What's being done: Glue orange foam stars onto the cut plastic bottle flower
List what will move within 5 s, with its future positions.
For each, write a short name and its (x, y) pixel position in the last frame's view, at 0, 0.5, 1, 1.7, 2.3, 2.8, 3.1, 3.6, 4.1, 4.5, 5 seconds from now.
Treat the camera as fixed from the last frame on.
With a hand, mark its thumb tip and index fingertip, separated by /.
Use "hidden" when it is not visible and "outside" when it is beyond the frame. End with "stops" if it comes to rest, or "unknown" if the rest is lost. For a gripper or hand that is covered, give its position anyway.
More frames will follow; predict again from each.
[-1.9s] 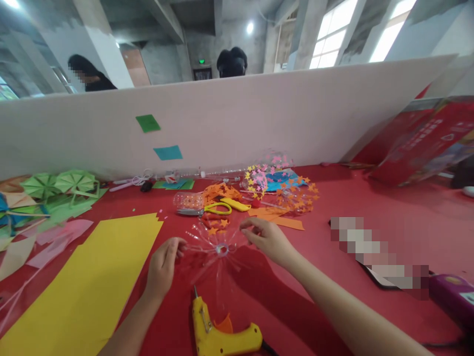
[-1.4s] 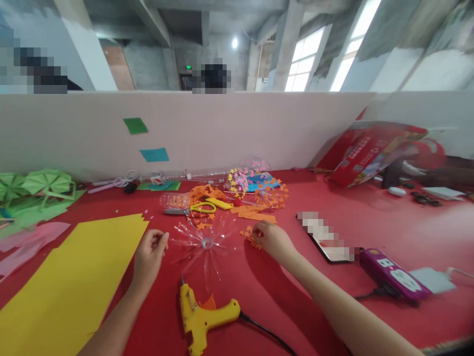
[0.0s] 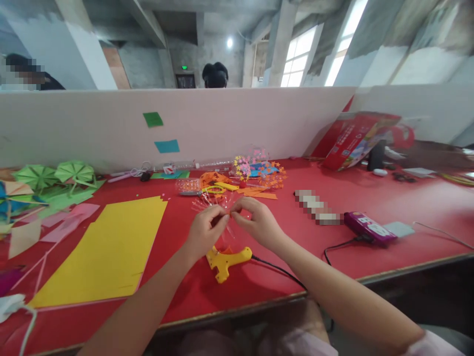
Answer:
yellow hot glue gun: (224, 261) (224, 261) (214, 264) (240, 219) (241, 237) (248, 223) (249, 226) (251, 218) (249, 221) stops
small orange foam star: (228, 211) (216, 217) (206, 220) hidden hidden (234, 231) (235, 233) (214, 214) stops
left hand: (228, 216)/(226, 224) (214, 220)/(210, 229) (204, 223)/(203, 233) (230, 229)/(234, 233) (233, 235)/(234, 244) (231, 233)/(235, 241) (231, 235)/(236, 242) (211, 215)/(213, 224) stops
right hand: (235, 213)/(234, 218) (238, 250)/(227, 244) (227, 268)/(221, 259) (234, 224)/(241, 227) (239, 233)/(236, 231) (240, 230)/(243, 232) (239, 232)/(243, 234) (241, 230)/(244, 233) (238, 233)/(242, 235) (238, 234)/(242, 236) (238, 235)/(246, 240)

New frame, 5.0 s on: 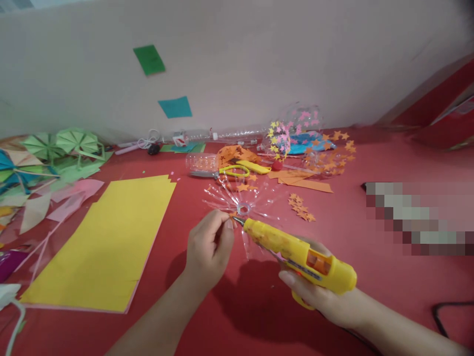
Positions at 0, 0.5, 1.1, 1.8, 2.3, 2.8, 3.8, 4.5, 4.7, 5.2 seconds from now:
yellow hot glue gun: (301, 257) (300, 257) (299, 256) (297, 251) (238, 310) (232, 307) (239, 302) stops
small orange foam star: (232, 216) (232, 215) (232, 215) (233, 217) (201, 208) (232, 254) (224, 205) (233, 210) stops
left hand: (229, 222)/(232, 235) (229, 222)/(233, 233) (229, 221)/(232, 233) (224, 221)/(228, 231) (199, 205)/(206, 219) (228, 236)/(229, 253) (226, 208)/(227, 200) (229, 212)/(236, 207) stops
right hand: (275, 269)/(289, 279) (276, 269)/(289, 285) (275, 267)/(293, 286) (275, 263)/(284, 269) (251, 335)/(249, 305) (251, 311)/(242, 288) (246, 204)/(247, 209) (242, 208)/(242, 213) stops

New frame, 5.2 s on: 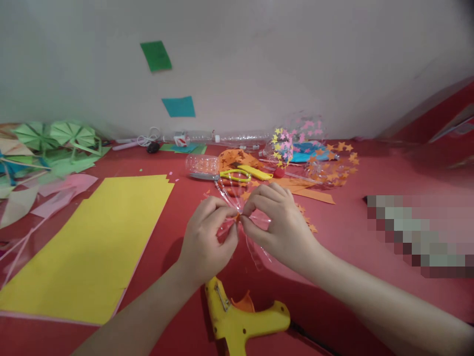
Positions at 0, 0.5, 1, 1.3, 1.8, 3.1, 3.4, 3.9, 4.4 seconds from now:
small orange foam star: (238, 218) (236, 214) (235, 212) (232, 206) (240, 225) stops
left hand: (232, 221)/(240, 216) (232, 212)/(236, 220) (231, 207)/(232, 219) (227, 208)/(232, 211) (226, 205)/(223, 220) (226, 211)/(227, 214) (217, 207)/(218, 215) (201, 201)/(195, 219) (206, 216)/(205, 216)
right hand: (245, 214)/(246, 221) (241, 212)/(242, 217) (242, 211)/(240, 216) (256, 200)/(253, 208) (275, 193)/(271, 203) (270, 221)/(262, 222) (274, 218)/(264, 218) (301, 197)/(296, 199) (293, 210)/(294, 214)

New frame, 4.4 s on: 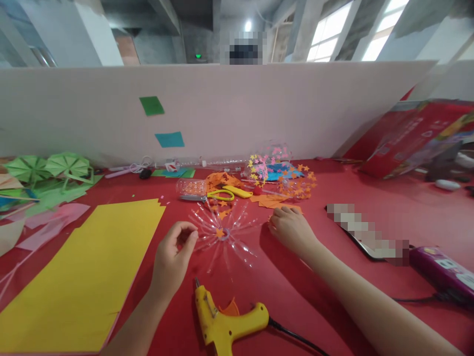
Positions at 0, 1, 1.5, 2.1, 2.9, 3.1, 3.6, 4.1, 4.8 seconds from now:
yellow hot glue gun: (224, 323) (224, 323) (224, 323) (224, 323) (221, 331) (218, 326) (251, 277) (258, 266) (257, 261)
small orange foam star: hidden hidden hidden (266, 231) (202, 237) (196, 232) (195, 227) (208, 236) (209, 240)
left hand: (195, 233)/(194, 233) (187, 228)/(185, 227) (193, 234)/(194, 234) (195, 238)/(196, 237) (199, 242)/(201, 248) (191, 234)/(193, 238) (191, 232)/(192, 232) (203, 239)/(204, 243) (204, 240)/(206, 245)
right hand: (271, 223)/(273, 227) (261, 238)/(260, 236) (261, 239)/(257, 238) (271, 232)/(264, 237) (244, 326)/(237, 312) (241, 331)/(231, 316) (259, 286)/(256, 276) (246, 277)/(252, 276) (245, 271)/(259, 275)

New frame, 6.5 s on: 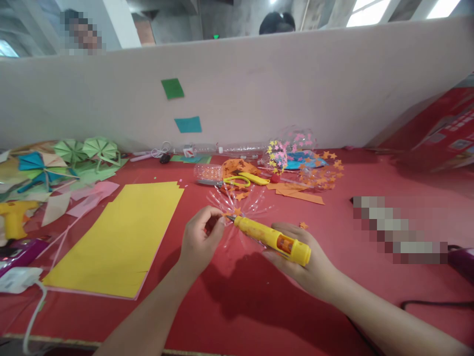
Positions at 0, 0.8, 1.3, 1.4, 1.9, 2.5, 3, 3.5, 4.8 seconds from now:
yellow hot glue gun: (273, 241) (253, 281) (242, 287) (246, 288) stops
clear cut plastic bottle flower: (236, 215) (236, 215) (236, 215) (236, 215) (236, 215) (250, 216) stops
small orange foam star: (227, 217) (209, 202) (236, 214) (239, 216) (258, 228) (260, 203) (259, 204) stops
left hand: (222, 217)/(223, 222) (206, 206)/(206, 209) (233, 215)/(231, 225) (236, 219)/(235, 228) (254, 224)/(253, 234) (256, 210)/(253, 206) (251, 209)/(254, 208) stops
right hand: (261, 249)/(273, 256) (254, 290)/(256, 284) (254, 297)/(251, 281) (256, 270)/(254, 265) (268, 228)/(265, 231) (263, 201)/(267, 208) (261, 201)/(267, 209) (258, 206)/(261, 212) (258, 208)/(260, 215)

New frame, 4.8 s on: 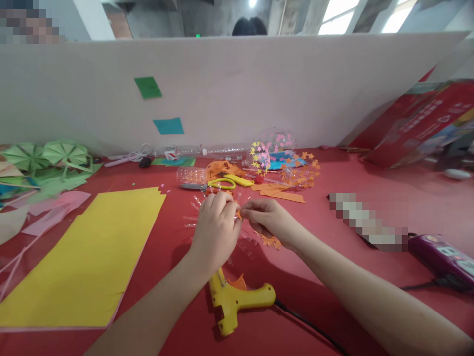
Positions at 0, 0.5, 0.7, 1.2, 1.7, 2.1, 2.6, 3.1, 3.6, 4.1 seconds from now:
clear cut plastic bottle flower: (231, 220) (232, 220) (231, 220) (230, 225) (229, 226) (224, 226) (221, 219) stops
small orange foam star: hidden hidden hidden (224, 221) (221, 222) (219, 201) stops
left hand: (234, 214)/(239, 212) (238, 215)/(238, 209) (237, 215)/(238, 209) (215, 203)/(211, 198) (200, 204)/(197, 200) (196, 202)/(195, 201) (195, 203)/(194, 202) (190, 204)/(188, 197) (202, 214)/(205, 210) (205, 219)/(211, 216)
right hand: (241, 212)/(244, 219) (242, 212)/(246, 218) (241, 211)/(246, 217) (241, 209)/(244, 214) (252, 203)/(252, 200) (238, 197)/(235, 195) (221, 185)/(222, 187) (269, 209)/(267, 212) (280, 226)/(274, 228) (269, 228)/(268, 231)

